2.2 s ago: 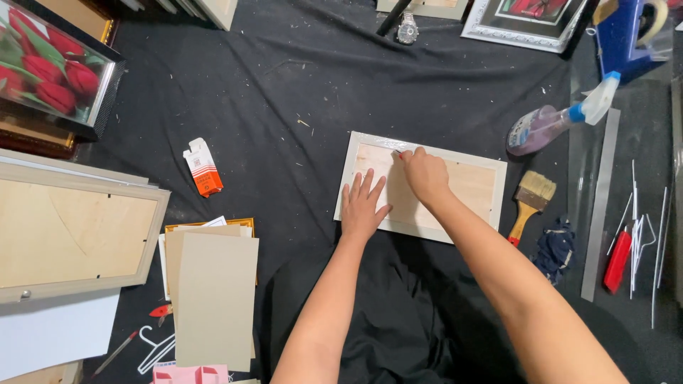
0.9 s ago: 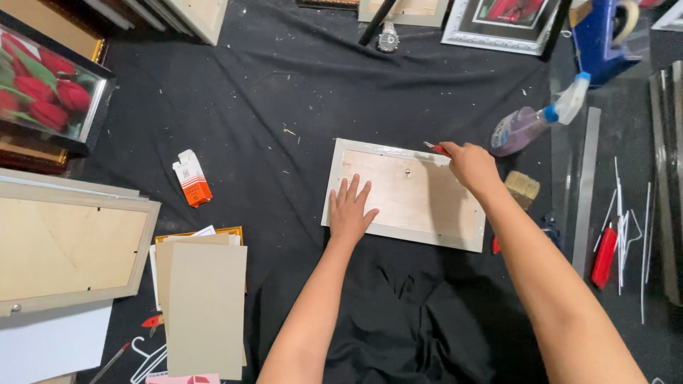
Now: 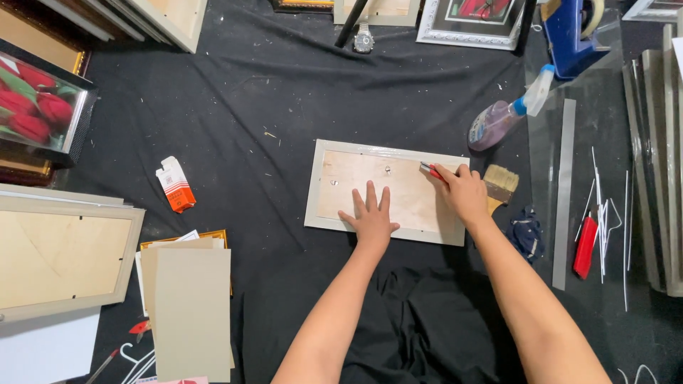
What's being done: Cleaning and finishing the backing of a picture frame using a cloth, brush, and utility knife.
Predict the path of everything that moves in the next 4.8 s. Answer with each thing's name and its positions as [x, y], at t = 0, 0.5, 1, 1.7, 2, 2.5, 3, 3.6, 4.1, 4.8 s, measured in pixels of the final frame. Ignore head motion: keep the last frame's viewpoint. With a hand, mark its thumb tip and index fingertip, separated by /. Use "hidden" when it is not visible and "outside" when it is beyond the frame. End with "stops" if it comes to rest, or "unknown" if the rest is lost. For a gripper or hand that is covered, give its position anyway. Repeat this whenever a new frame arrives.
red utility knife: [435, 173] [438, 173] [437, 164] [450, 143] [452, 149] [454, 222] [448, 220] [465, 228] [474, 228] [462, 220]
left hand: [397, 226]/[385, 191] [397, 225]/[386, 190] [396, 225]/[385, 190] [396, 223]/[384, 189] [397, 223]/[385, 189] [427, 236]/[413, 199] [419, 239]/[416, 202] stops
right hand: [441, 182]/[436, 166] [441, 180]/[437, 166] [441, 164]/[443, 164] [437, 156]/[445, 147] [454, 149]/[449, 149] [452, 227]/[456, 214] [443, 225]/[454, 213] [462, 212]/[459, 211] [472, 215]/[464, 221] [465, 214]/[457, 224]

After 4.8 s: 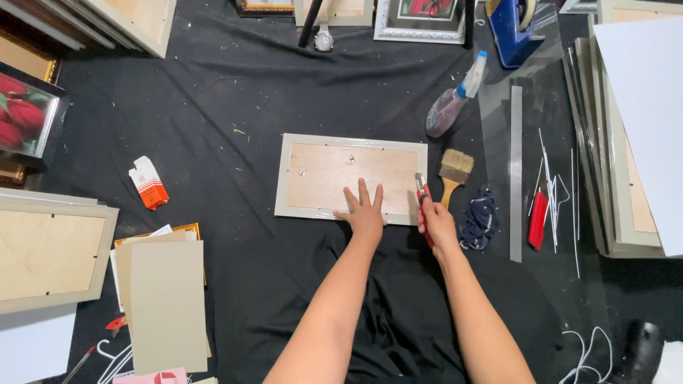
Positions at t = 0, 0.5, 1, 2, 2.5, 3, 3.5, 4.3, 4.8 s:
red utility knife: [424, 203] [427, 205] [427, 209] [432, 228] [435, 211] [429, 212] [428, 212] [428, 218] [432, 222]
left hand: [384, 223]/[379, 187] [384, 223]/[379, 187] [381, 222]/[379, 186] [395, 204]/[413, 183] [393, 206]/[409, 179] [389, 206]/[400, 182] [389, 207]/[400, 183] [391, 210]/[412, 185] [387, 213]/[409, 185]
right hand: [425, 197]/[419, 207] [425, 214]/[431, 213] [427, 220]/[429, 210] [428, 217]/[427, 214] [436, 217]/[435, 212] [431, 221]/[432, 215] [431, 223]/[432, 215] [435, 217]/[431, 214] [435, 216]/[428, 221]

